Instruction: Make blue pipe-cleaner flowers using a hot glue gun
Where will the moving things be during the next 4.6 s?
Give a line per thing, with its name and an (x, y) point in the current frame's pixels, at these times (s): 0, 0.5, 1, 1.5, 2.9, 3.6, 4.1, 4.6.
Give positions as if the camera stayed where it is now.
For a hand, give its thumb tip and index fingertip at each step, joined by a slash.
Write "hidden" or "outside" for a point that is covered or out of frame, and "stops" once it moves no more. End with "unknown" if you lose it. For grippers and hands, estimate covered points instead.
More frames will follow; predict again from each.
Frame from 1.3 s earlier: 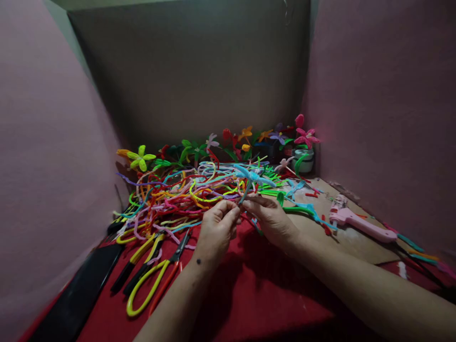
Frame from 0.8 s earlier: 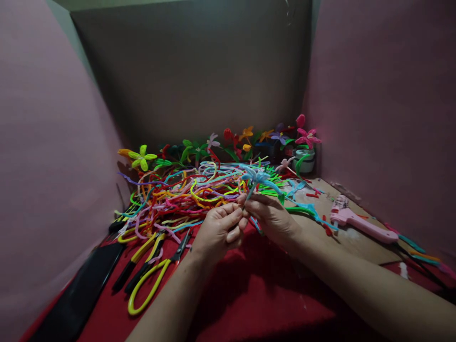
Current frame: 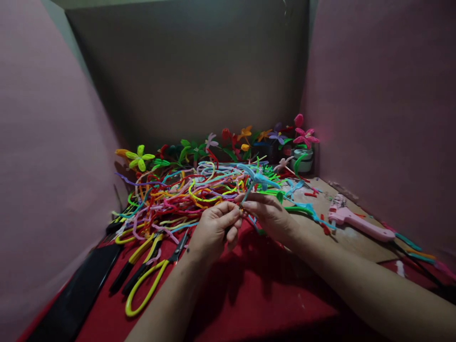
right hand: (244, 206)/(237, 201) (245, 205)/(239, 199) (244, 203)/(240, 202) (244, 203)/(241, 203) (244, 205)/(237, 201) (243, 203)/(238, 210) (246, 204)/(240, 204) (241, 205)/(236, 205)

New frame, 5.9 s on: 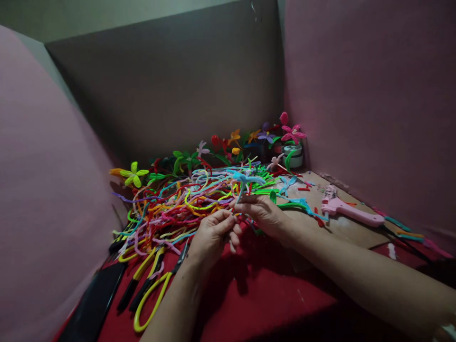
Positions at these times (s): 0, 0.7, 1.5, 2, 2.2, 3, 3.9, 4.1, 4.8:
left hand: (237, 217)/(236, 221) (241, 217)/(237, 219) (237, 215)/(241, 222) (233, 215)/(231, 220) (233, 216)/(234, 221) (235, 217)/(235, 222) (237, 215)/(235, 222) (234, 214)/(234, 219) (227, 208)/(235, 217)

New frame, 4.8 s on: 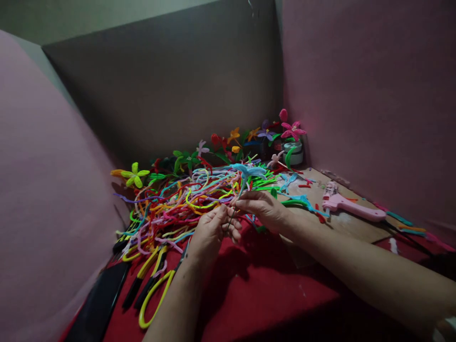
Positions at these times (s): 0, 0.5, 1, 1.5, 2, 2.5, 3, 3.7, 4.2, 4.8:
light blue pipe-cleaner flower: (247, 173) (244, 174) (276, 145) (298, 136) (293, 141) (266, 162) (261, 167) (270, 162) (263, 168) (260, 173)
green pipe-cleaner leaf: (274, 194) (274, 194) (274, 194) (273, 203) (266, 199) (229, 174) (241, 174) (235, 174) (243, 173) (241, 176)
left hand: (228, 206)/(236, 215) (237, 215)/(237, 221) (242, 197)/(245, 202) (266, 223)/(267, 229) (265, 215)/(262, 221) (243, 194)/(240, 197) (248, 198)/(245, 198) (237, 194)/(233, 195) (249, 199)/(245, 198) (249, 206)/(250, 206)
right hand: (238, 204)/(234, 205) (236, 205)/(232, 207) (256, 184)/(254, 183) (277, 166)/(272, 167) (274, 173)/(272, 175) (256, 196)/(250, 195) (252, 196)/(252, 199) (256, 189)/(252, 190) (248, 195)/(253, 203) (247, 198)/(247, 203)

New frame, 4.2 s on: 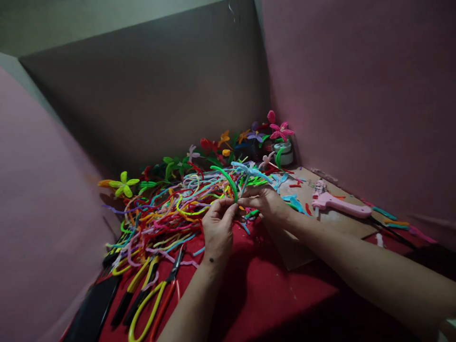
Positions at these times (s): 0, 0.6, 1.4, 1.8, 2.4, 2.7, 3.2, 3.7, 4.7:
green pipe-cleaner leaf: (229, 179) (228, 181) (227, 181) (231, 180) (228, 183) (228, 184) (225, 183) (232, 184) (239, 187)
left hand: (237, 204)/(233, 204) (238, 211)/(240, 211) (236, 204)/(235, 204) (236, 205)/(237, 203) (238, 203)/(238, 206) (239, 205)/(239, 207) (235, 214)/(243, 213) (240, 207)/(241, 217) (240, 207)/(241, 209)

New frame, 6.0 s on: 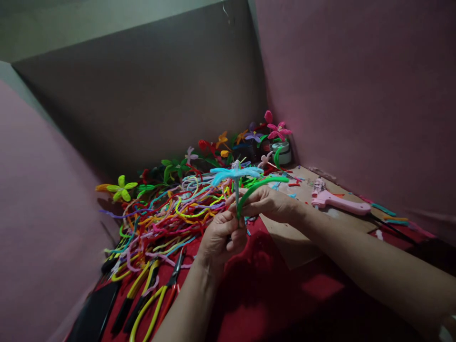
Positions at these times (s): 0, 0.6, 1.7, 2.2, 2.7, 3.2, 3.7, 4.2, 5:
light blue pipe-cleaner flower: (237, 175) (237, 168) (247, 174) (242, 170) (242, 177) (238, 171) (239, 172) (238, 167) (243, 168)
green pipe-cleaner leaf: (259, 184) (249, 183) (229, 184) (223, 176) (224, 177) (233, 189) (258, 178) (248, 177) (245, 181)
left hand: (240, 219)/(241, 227) (240, 208)/(238, 208) (241, 217)/(241, 228) (237, 210)/(239, 222) (237, 214)/(240, 226) (238, 209)/(239, 222) (243, 212)/(244, 218) (239, 208)/(240, 216) (238, 211)/(239, 214)
right hand: (242, 214)/(238, 218) (237, 202)/(234, 206) (243, 214)/(240, 210) (237, 207)/(237, 204) (240, 212)/(237, 211) (236, 205)/(234, 205) (238, 204)/(237, 207) (237, 205)/(233, 208) (235, 206)/(242, 211)

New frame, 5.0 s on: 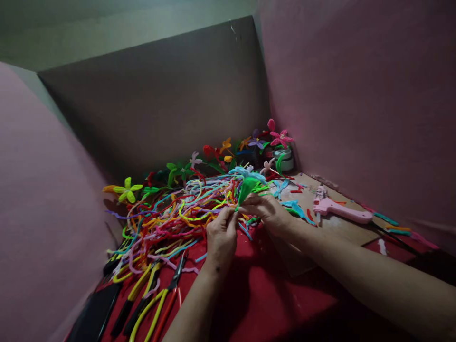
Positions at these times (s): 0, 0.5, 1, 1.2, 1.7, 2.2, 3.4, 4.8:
green pipe-cleaner leaf: (249, 186) (230, 178) (236, 185) (235, 187) (248, 186) (251, 180) (231, 178) (250, 185)
right hand: (239, 210)/(245, 215) (240, 211)/(238, 211) (240, 209)/(242, 212) (240, 209)/(242, 214) (242, 210)/(236, 205) (240, 208)/(240, 215) (240, 211)/(235, 212) (240, 208)/(242, 213)

